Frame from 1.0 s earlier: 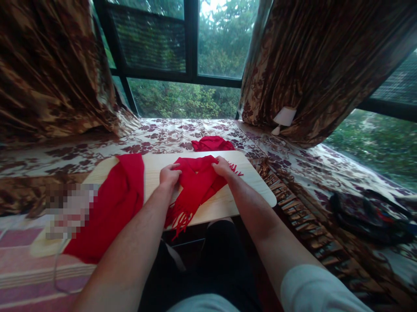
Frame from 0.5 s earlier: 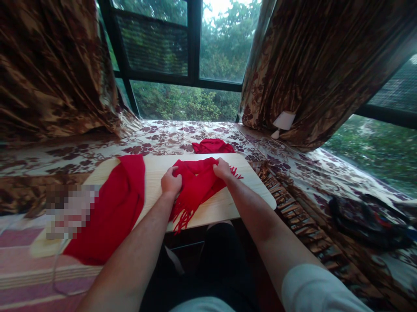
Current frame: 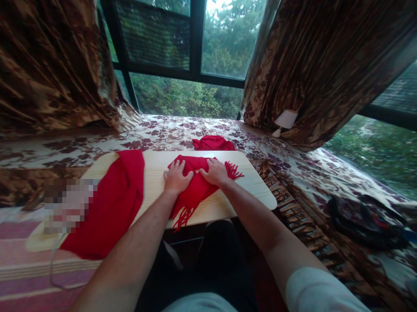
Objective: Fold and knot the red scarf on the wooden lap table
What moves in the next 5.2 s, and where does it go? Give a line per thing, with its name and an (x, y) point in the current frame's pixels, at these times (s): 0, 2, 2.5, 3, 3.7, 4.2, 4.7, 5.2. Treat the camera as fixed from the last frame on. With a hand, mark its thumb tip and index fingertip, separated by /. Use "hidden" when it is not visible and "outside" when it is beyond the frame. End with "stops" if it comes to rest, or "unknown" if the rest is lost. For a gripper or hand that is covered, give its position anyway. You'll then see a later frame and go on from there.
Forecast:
red fringed scarf: (196, 182) (200, 174) (200, 171) (194, 173) (195, 171) (205, 154) (210, 139) (212, 145)
left hand: (191, 172)/(184, 161) (189, 178)/(192, 180) (194, 179)/(198, 178) (185, 184)/(182, 177) (189, 175)/(184, 167) (201, 158)/(196, 152) (208, 139)/(203, 134) unknown
right hand: (201, 168)/(207, 160) (206, 185)/(209, 184) (213, 173)/(205, 175) (214, 153)/(213, 156) (210, 161)/(211, 158) (217, 147)/(215, 144) (219, 133)/(217, 131) (222, 135)/(226, 132)

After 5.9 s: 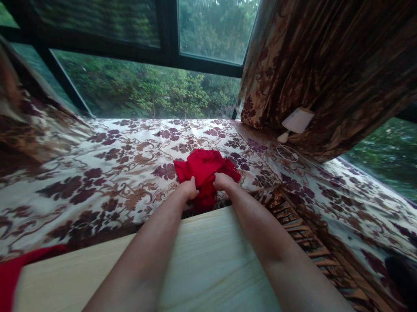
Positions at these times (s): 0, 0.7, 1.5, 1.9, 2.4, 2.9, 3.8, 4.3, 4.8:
red fringed scarf: (12, 276) (12, 276) hidden hidden outside outside outside outside outside
left hand: (198, 192)/(193, 177) (164, 262)/(163, 232) outside outside outside outside outside outside outside
right hand: (213, 184)/(214, 180) (178, 257)/(184, 229) outside outside outside outside outside unknown

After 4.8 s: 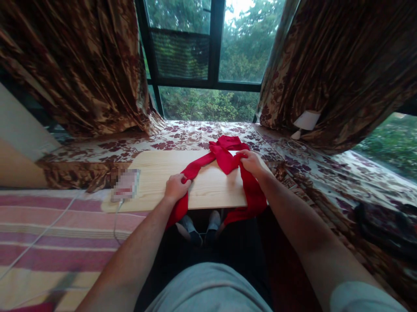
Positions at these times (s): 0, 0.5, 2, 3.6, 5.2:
red fringed scarf: (218, 155) (207, 154) (211, 152) (200, 173) (206, 167)
left hand: (188, 180)/(186, 182) (169, 175)/(164, 175) (181, 176)/(181, 173) (128, 173)/(128, 172) (169, 178)/(165, 185)
right hand: (241, 160)/(237, 154) (212, 177)/(208, 177) (229, 169)/(231, 166) (253, 174)/(252, 168) (233, 149)/(231, 151)

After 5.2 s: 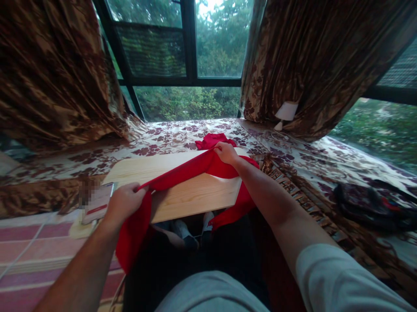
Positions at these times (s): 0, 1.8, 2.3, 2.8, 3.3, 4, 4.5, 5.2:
red fringed scarf: (189, 170) (190, 187) (190, 175) (194, 165) (197, 164) (197, 153) (195, 152) (186, 152)
left hand: (148, 188)/(145, 196) (131, 195)/(128, 183) (175, 194)/(179, 190) (196, 185)/(197, 175) (188, 168)/(183, 165) (170, 159)/(169, 156) (169, 161)/(168, 157) (148, 206)/(145, 205)
right hand: (216, 148)/(214, 150) (238, 129)/(236, 133) (222, 147)/(225, 145) (224, 146)/(227, 143) (222, 175)/(217, 163) (233, 154)/(232, 152) (223, 161)/(228, 156) (226, 200)/(227, 198)

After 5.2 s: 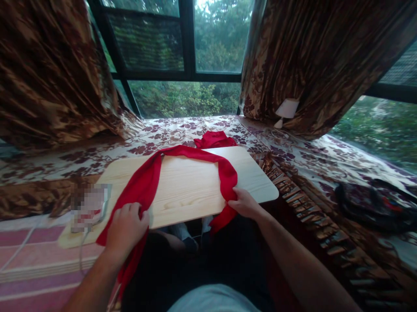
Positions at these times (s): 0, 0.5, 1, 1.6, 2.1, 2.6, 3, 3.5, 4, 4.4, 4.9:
red fringed scarf: (186, 152) (178, 153) (176, 195) (177, 197) (184, 187) (184, 189) (184, 189) (188, 188) (185, 185) (180, 186) (180, 187)
left hand: (145, 211)/(141, 209) (176, 181)/(174, 182) (166, 217)/(165, 225) (189, 224)/(190, 221) (188, 195)/(195, 192) unknown
right hand: (228, 203)/(229, 201) (211, 202)/(211, 194) (212, 197)/(211, 189) (211, 197)/(211, 196) unknown

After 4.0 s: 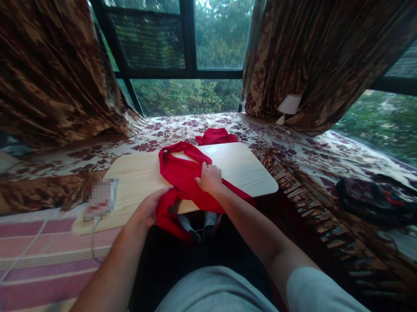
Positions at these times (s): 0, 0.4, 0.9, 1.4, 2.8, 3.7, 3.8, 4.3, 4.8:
red fringed scarf: (188, 179) (182, 179) (182, 180) (199, 177) (198, 171) (196, 180) stops
left hand: (171, 191)/(177, 188) (169, 191)/(173, 185) (96, 248)/(122, 248) (219, 153)/(215, 160) (197, 191)/(194, 177) (165, 179)/(160, 175) (167, 179)/(162, 175) (169, 180)/(166, 175) (171, 178)/(173, 176)
right hand: (196, 177)/(202, 165) (181, 201)/(179, 192) (183, 198)/(179, 192) (183, 201)/(187, 197) (211, 161)/(208, 155) (231, 167)/(229, 167) stops

